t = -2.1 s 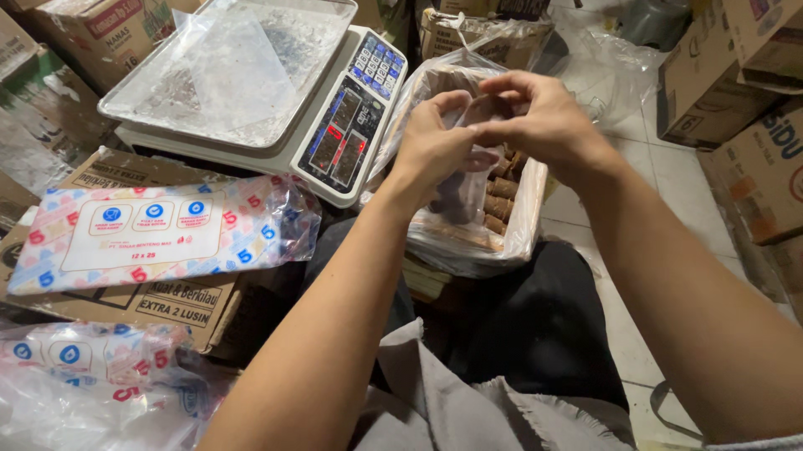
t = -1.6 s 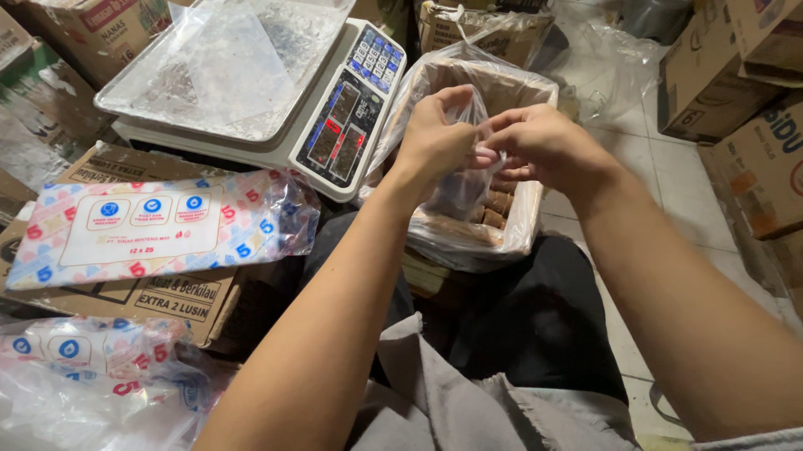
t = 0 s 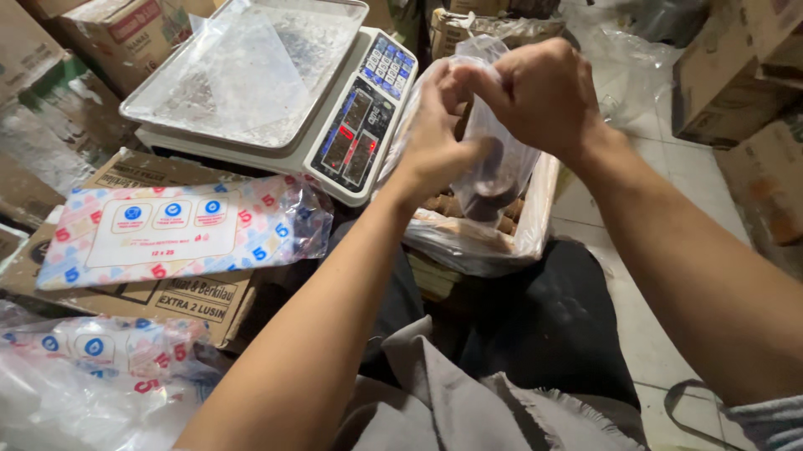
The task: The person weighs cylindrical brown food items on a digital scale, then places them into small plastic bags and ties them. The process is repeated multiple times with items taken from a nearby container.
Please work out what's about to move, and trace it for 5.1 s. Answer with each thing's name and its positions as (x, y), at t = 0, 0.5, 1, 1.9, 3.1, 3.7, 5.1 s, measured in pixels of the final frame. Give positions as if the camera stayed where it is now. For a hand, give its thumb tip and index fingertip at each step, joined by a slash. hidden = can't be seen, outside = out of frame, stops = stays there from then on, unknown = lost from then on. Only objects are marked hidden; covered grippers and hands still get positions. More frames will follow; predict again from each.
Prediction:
small clear plastic bag of brown cylinders: (489, 169) (528, 164) (493, 183) (575, 139) (405, 213) (366, 239) (365, 231)
left hand: (496, 131)/(456, 52) (573, 86)/(582, 103) (548, 101)/(542, 134) (540, 67)/(543, 69) (411, 155)/(408, 148) (351, 187)/(332, 169) (344, 186)/(343, 191)

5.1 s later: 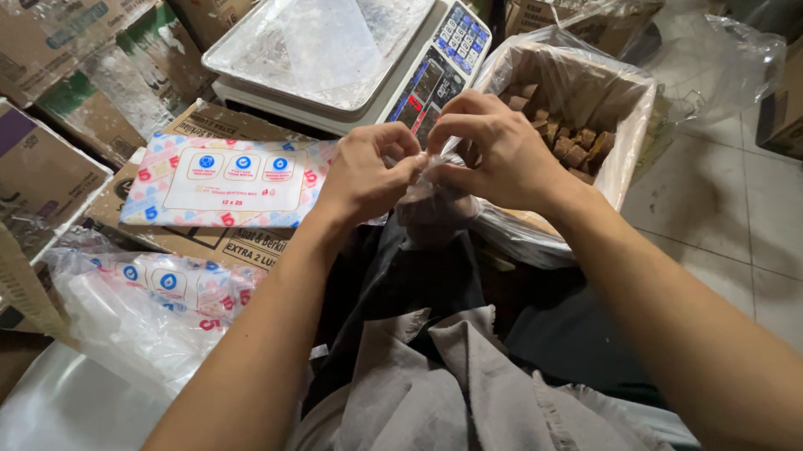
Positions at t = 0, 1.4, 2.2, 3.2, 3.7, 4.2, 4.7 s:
small clear plastic bag of brown cylinders: (434, 207) (491, 194) (740, 181) hidden hidden hidden hidden
left hand: (419, 158)/(415, 162) (488, 146)/(499, 142) (719, 163)/(729, 126) (608, 188)/(609, 174) (543, 192)/(543, 178) (491, 202)/(479, 183) (489, 195)/(475, 190)
right hand: (434, 174)/(435, 153) (505, 97)/(498, 139) outside/(797, 123) (677, 187)/(671, 190) (615, 169)/(608, 170) (542, 192)/(566, 204) (528, 212)/(538, 230)

